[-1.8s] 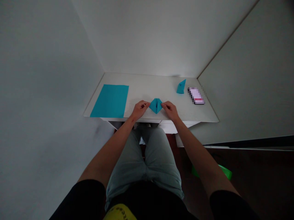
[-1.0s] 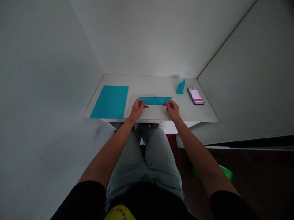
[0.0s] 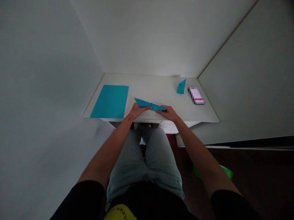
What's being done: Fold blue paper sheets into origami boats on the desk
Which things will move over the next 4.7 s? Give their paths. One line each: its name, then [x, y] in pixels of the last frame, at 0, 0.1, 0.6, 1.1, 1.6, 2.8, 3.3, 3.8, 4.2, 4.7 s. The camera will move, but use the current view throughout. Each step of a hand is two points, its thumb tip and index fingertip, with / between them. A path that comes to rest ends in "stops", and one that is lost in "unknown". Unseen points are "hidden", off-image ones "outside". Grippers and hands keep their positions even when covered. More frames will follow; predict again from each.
blue origami paper boat: [151, 106] [151, 106] [148, 105] [149, 106] [147, 105] [193, 82] [190, 87] [189, 89] stops
left hand: [151, 108]/[148, 105] [151, 107]/[148, 106] [143, 96]/[143, 105] [140, 94]/[144, 105] [136, 95]/[143, 106] [137, 96]/[144, 99] [140, 97]/[145, 101] [142, 98]/[146, 101] [144, 99]/[146, 102] [124, 99]/[122, 94]
right hand: [156, 111]/[158, 112] [156, 110]/[157, 109] [158, 109]/[158, 106] [157, 116]/[156, 113] [155, 114]/[153, 106] [195, 94]/[194, 94] [191, 91]/[191, 95] unknown

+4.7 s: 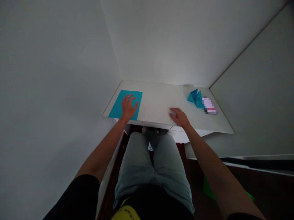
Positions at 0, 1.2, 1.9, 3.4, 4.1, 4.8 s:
blue origami paper sheet: [127, 105] [165, 111] [163, 111] [161, 113] [159, 101] [160, 110]
left hand: [138, 103]/[137, 99] [170, 115]/[163, 106] [155, 117]/[157, 109] [148, 117]/[154, 110] [148, 107]/[146, 111] [150, 112]/[151, 103]

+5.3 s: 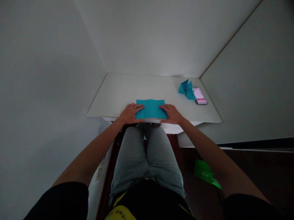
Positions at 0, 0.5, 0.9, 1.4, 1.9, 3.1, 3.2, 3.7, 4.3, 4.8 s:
blue origami paper sheet: [151, 109] [149, 103] [150, 105] [153, 109] stops
left hand: [143, 121]/[144, 108] [138, 102]/[138, 106] [141, 105]/[139, 102] [146, 115]/[148, 107] [147, 119]/[150, 108] [147, 118]/[150, 110] [147, 117]/[150, 109] [147, 119]/[150, 109] [148, 115]/[150, 109] [145, 111]/[148, 105]
right hand: [158, 122]/[157, 107] [162, 113]/[161, 106] [161, 107]/[162, 104] [161, 107]/[163, 102] [157, 114]/[156, 106] [159, 120]/[157, 110] [158, 119]/[157, 110] [157, 119]/[157, 110] [157, 117]/[157, 113] [160, 110]/[159, 103]

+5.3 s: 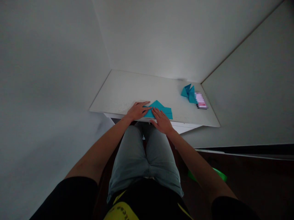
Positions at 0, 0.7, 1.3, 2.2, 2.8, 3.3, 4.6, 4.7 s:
blue origami paper sheet: [158, 110] [157, 110] [159, 111] [157, 117] stops
left hand: [147, 111]/[152, 108] [147, 112]/[151, 109] [147, 109]/[144, 113] [142, 120]/[147, 114] [146, 115]/[145, 106] [147, 115]/[148, 108] [145, 115]/[150, 112] [145, 113]/[149, 111]
right hand: [150, 121]/[151, 110] [160, 121]/[163, 109] [172, 112]/[172, 114] [168, 123]/[165, 115] [167, 115]/[166, 109] [167, 116]/[165, 108] [173, 113]/[169, 110] [177, 112]/[175, 109]

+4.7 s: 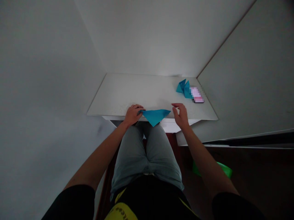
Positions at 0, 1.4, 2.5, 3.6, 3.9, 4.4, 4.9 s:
blue origami paper sheet: [154, 116] [155, 112] [154, 117] [150, 100] [150, 100] [153, 103] [154, 102]
left hand: [142, 112]/[145, 110] [143, 120]/[146, 114] [144, 116]/[145, 114] [143, 104]/[142, 101] [143, 104]/[142, 101] [144, 103]/[144, 104] [143, 103]/[142, 104]
right hand: [172, 109]/[170, 105] [146, 118]/[144, 109] [172, 116]/[175, 105] [159, 104]/[161, 102] [159, 104]/[161, 100] stops

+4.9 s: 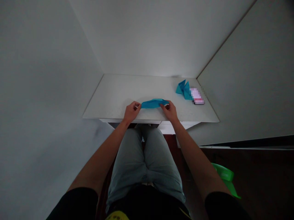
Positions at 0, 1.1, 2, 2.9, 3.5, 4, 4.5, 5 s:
blue origami paper sheet: [153, 104] [147, 105] [148, 104] [150, 84] [150, 85] [152, 83] [150, 85] [150, 85]
left hand: [142, 105]/[141, 106] [142, 108]/[143, 100] [142, 107]/[142, 103] [144, 79]/[144, 80] [147, 84]/[147, 83] [150, 88]/[147, 88] stops
right hand: [160, 105]/[162, 103] [150, 106]/[150, 99] [153, 107]/[153, 102] [156, 80]/[155, 80] [153, 84]/[154, 84] [150, 85]/[151, 80] stops

